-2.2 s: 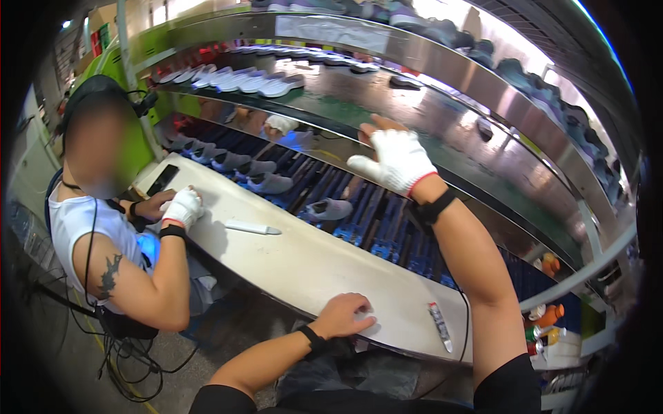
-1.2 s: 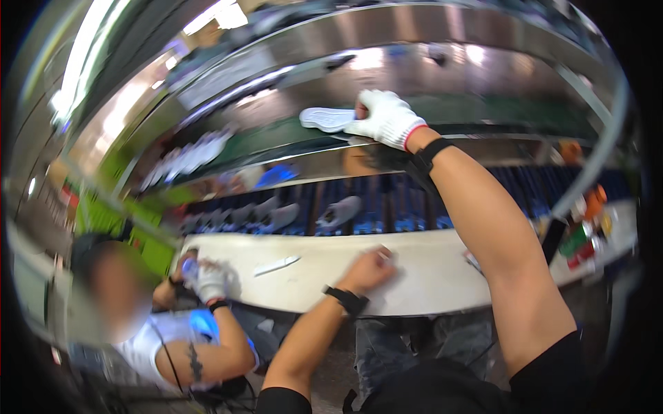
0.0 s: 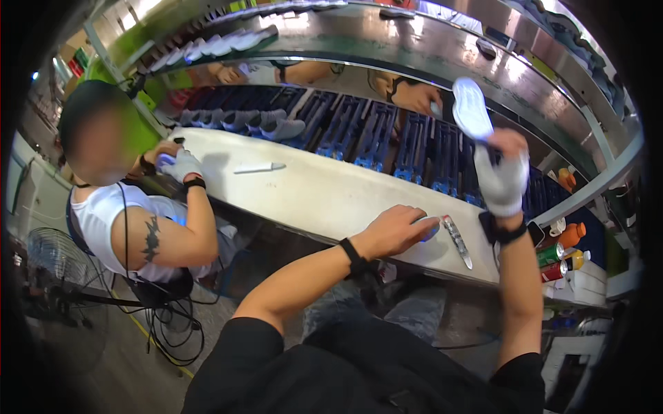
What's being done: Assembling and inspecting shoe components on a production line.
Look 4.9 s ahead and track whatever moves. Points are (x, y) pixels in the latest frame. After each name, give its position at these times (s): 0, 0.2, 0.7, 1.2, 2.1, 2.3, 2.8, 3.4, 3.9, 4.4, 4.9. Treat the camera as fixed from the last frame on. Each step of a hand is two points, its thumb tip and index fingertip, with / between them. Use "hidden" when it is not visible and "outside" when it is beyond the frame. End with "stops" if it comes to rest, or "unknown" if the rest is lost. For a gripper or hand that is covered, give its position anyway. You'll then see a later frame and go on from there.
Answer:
light blue shoe upper: (426, 227) (415, 250) (408, 250) (404, 253) (378, 256) (375, 257) (367, 258) (421, 258) (417, 260) (416, 260) (404, 229)
white and purple shoe sole: (472, 110) (449, 239) (415, 264) (410, 264) (388, 267) (388, 265) (384, 269) (426, 269) (422, 274) (419, 270) (423, 227)
left hand: (420, 235)/(433, 222) (405, 261)/(417, 245) (394, 269)/(387, 262) (395, 276)/(383, 263) (368, 282)/(375, 243) (366, 279)/(370, 243) (364, 276)/(353, 234) (398, 284)/(411, 259) (404, 290)/(403, 275) (383, 270)/(395, 253) (400, 250)/(406, 216)
right hand: (481, 145)/(487, 140) (450, 243)/(459, 236) (403, 282)/(414, 274) (394, 283)/(416, 277) (382, 281)/(396, 272) (381, 278)/(396, 270) (378, 278)/(386, 273) (408, 286)/(433, 249) (404, 291)/(424, 266) (407, 297)/(423, 273) (393, 249)/(411, 202)

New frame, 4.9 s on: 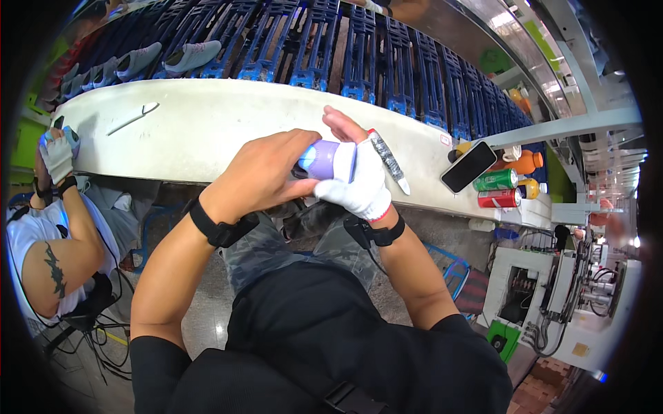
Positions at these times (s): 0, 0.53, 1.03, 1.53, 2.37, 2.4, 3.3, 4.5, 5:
light blue shoe upper: (317, 159) (335, 141) (370, 169) (306, 193) (304, 196) (305, 195) (294, 202) (307, 197) (390, 178)
white and purple shoe sole: (345, 162) (355, 143) (382, 170) (308, 214) (308, 214) (308, 213) (296, 227) (311, 217) (379, 198)
tape-wrapped pen tool with red end: (388, 160) (388, 160) (388, 160) (388, 160) (370, 155) (370, 154) (358, 169) (390, 140) (404, 154)
light blue shoe upper: (193, 57) (193, 57) (193, 57) (193, 57) (193, 57) (193, 57) (193, 57) (193, 57) (254, 49)
left hand: (316, 187)/(318, 141) (333, 169)/(324, 131) (359, 189)/(360, 155) (307, 234)/(298, 164) (292, 230)/(300, 173) (291, 228)/(301, 172) (293, 233)/(301, 170) (293, 232)/(303, 166) (269, 66)/(266, 33)
right hand: (307, 188)/(324, 121) (368, 124)/(349, 116) (392, 157)/(385, 148) (311, 211)/(324, 175) (364, 156)/(376, 142) (360, 158)/(369, 145) (378, 142)/(354, 150) (373, 143)/(385, 131) (363, 217)/(402, 169)

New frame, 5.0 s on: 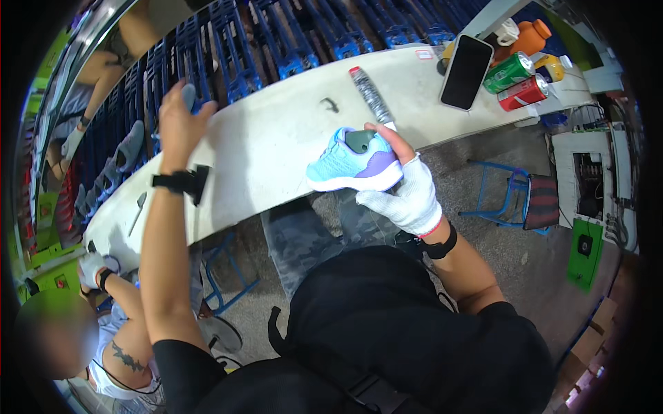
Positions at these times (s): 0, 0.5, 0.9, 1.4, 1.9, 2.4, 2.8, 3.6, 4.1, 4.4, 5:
light blue shoe upper: (352, 157) (382, 47) hidden hidden hidden hidden hidden hidden hidden hidden hidden
white and purple shoe sole: (354, 183) (377, 106) hidden hidden hidden hidden hidden hidden hidden hidden hidden
light blue shoe upper: (184, 100) (209, 98) (265, 167) (331, 159) (319, 169) (323, 175) (321, 180) (284, 201) (351, 179) (356, 182) (315, 188)
white and purple shoe sole: hidden (71, 71) (71, 71) (72, 64) (288, 91) (324, 211) (316, 213) (295, 219) (344, 214) (347, 220) (312, 222)
left hand: (208, 102)/(184, 80) (203, 104)/(188, 95) (249, 179)/(245, 158) (321, 189)/(311, 165) (301, 207)/(282, 189) (322, 219)/(299, 213) (318, 220)/(292, 219) (297, 232)/(265, 188) (340, 216)/(322, 196) (342, 224)/(324, 221) (277, 222)/(267, 201)
right hand: (357, 203)/(374, 129) (380, 150)/(445, 79) unknown

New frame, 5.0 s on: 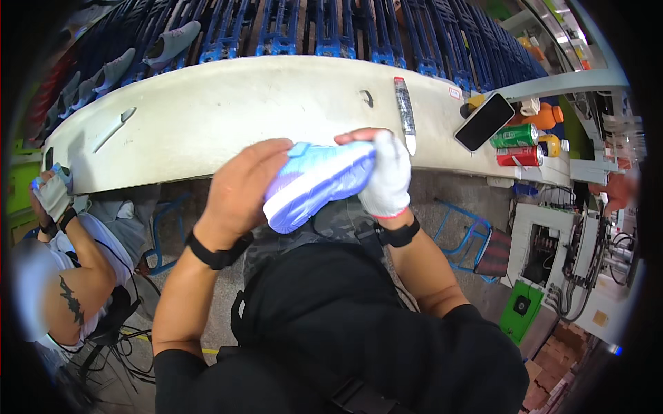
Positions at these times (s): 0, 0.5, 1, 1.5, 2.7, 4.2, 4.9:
light blue shoe upper: (311, 169) (288, 122) (353, 116) (354, 146) (358, 151) hidden hidden
white and purple shoe sole: (323, 194) (334, 113) (375, 114) (374, 153) (357, 188) hidden hidden
light blue shoe upper: (172, 43) (172, 43) (172, 43) (172, 43) (214, 23) (268, 124) (337, 149)
left hand: (281, 183)/(289, 154) (302, 149)/(283, 102) (350, 137)/(340, 103) (328, 165)/(356, 122) (226, 39)/(213, 8) (267, 112)/(260, 102) (331, 159)/(347, 138)
right hand: (377, 133)/(352, 138) (349, 93)/(334, 76) (391, 95)/(372, 86) (346, 147)/(381, 128) (329, 208)/(372, 143) outside unknown

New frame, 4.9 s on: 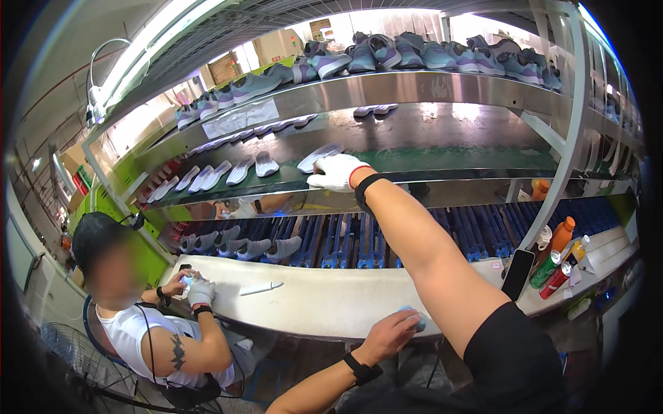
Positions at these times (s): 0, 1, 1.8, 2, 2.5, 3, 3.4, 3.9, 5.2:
light blue shoe upper: (411, 320) (412, 322) (402, 324) (391, 331) (386, 337) (414, 325) (406, 326) (410, 330) (411, 306)
white and purple shoe sole: (319, 157) (416, 334) (405, 327) (397, 337) (395, 341) (419, 336) (411, 342) (413, 345) (420, 303)
left hand: (411, 331)/(418, 315) (410, 346)/(397, 340) (393, 343)/(380, 328) (397, 356)/(396, 314) (381, 355)/(380, 324) (413, 351)/(406, 340) (414, 360)/(408, 348) (395, 362)/(397, 340) (418, 320)/(409, 294)
right hand: (312, 182)/(320, 176) (413, 352)/(424, 341) (398, 347)/(418, 339) (387, 358)/(399, 347) (397, 354)/(406, 339) (405, 358)/(418, 326) (399, 367)/(412, 336) (408, 369)/(415, 350) (427, 286)/(412, 278)

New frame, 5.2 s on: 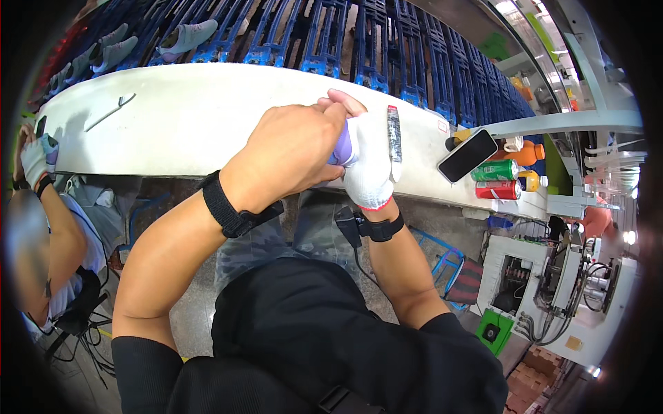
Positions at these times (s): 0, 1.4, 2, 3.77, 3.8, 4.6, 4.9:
light blue shoe upper: (340, 145) (345, 182) (439, 75) hidden hidden hidden hidden
white and purple shoe sole: (354, 143) (345, 214) (422, 110) hidden hidden hidden hidden
light blue shoe upper: (187, 37) (187, 37) (241, 10) (312, 174) (311, 172) (327, 179) (323, 178)
white and purple shoe sole: hidden outside outside (372, 169) (359, 187) (322, 208) (300, 202)
left hand: (334, 164)/(328, 118) (259, 59)/(250, 17) (230, 33)/(223, 16) (292, 191)/(286, 175) (293, 186)/(284, 172) (321, 212)/(295, 202) (314, 231)/(306, 165)
right hand: (363, 113)/(336, 93) (329, 222)/(373, 163) (410, 141)/(483, 111) (395, 171)/(389, 149) (387, 185)/(375, 167) (321, 216)/(350, 207) (295, 207)/(328, 205)

